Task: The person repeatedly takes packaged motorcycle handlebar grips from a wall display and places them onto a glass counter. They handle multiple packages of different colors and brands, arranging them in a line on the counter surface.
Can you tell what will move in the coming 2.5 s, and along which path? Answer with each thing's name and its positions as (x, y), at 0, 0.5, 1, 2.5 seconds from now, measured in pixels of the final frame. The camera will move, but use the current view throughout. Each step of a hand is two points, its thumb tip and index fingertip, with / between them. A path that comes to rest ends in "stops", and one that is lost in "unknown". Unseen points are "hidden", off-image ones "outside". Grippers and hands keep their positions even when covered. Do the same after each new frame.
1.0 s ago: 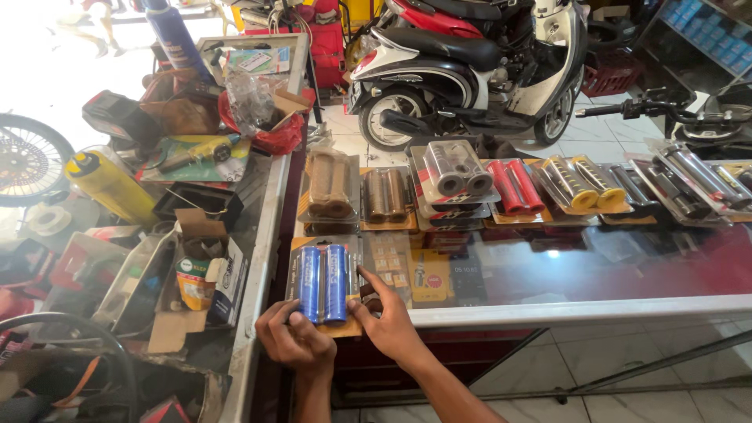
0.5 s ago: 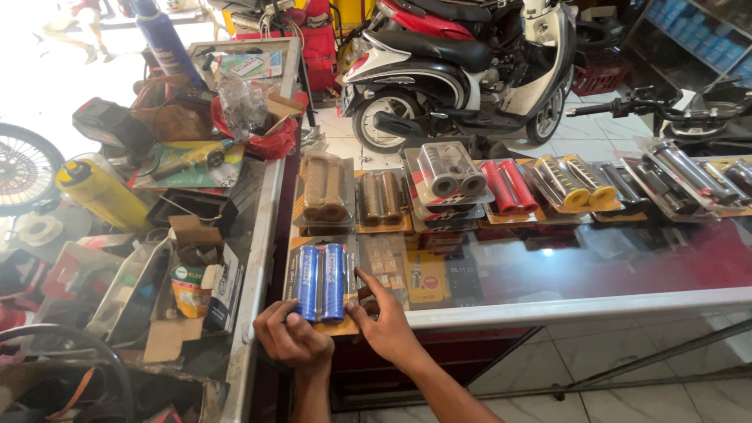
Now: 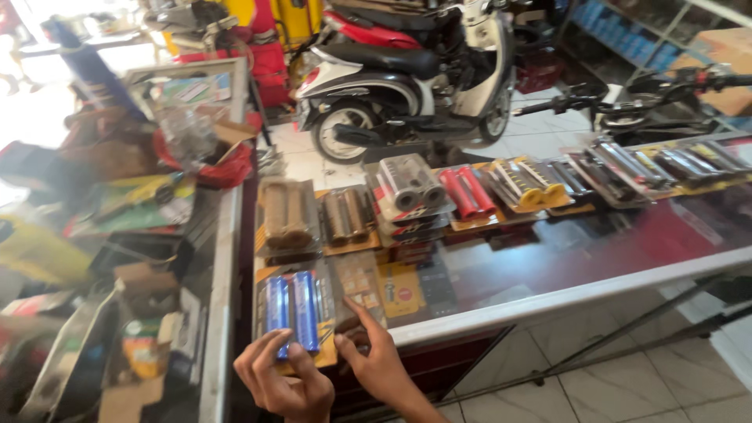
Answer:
left hand: (290, 342)/(285, 334) (441, 377)/(443, 348) outside unknown
right hand: (337, 339)/(345, 297) (469, 392)/(472, 358) outside unknown

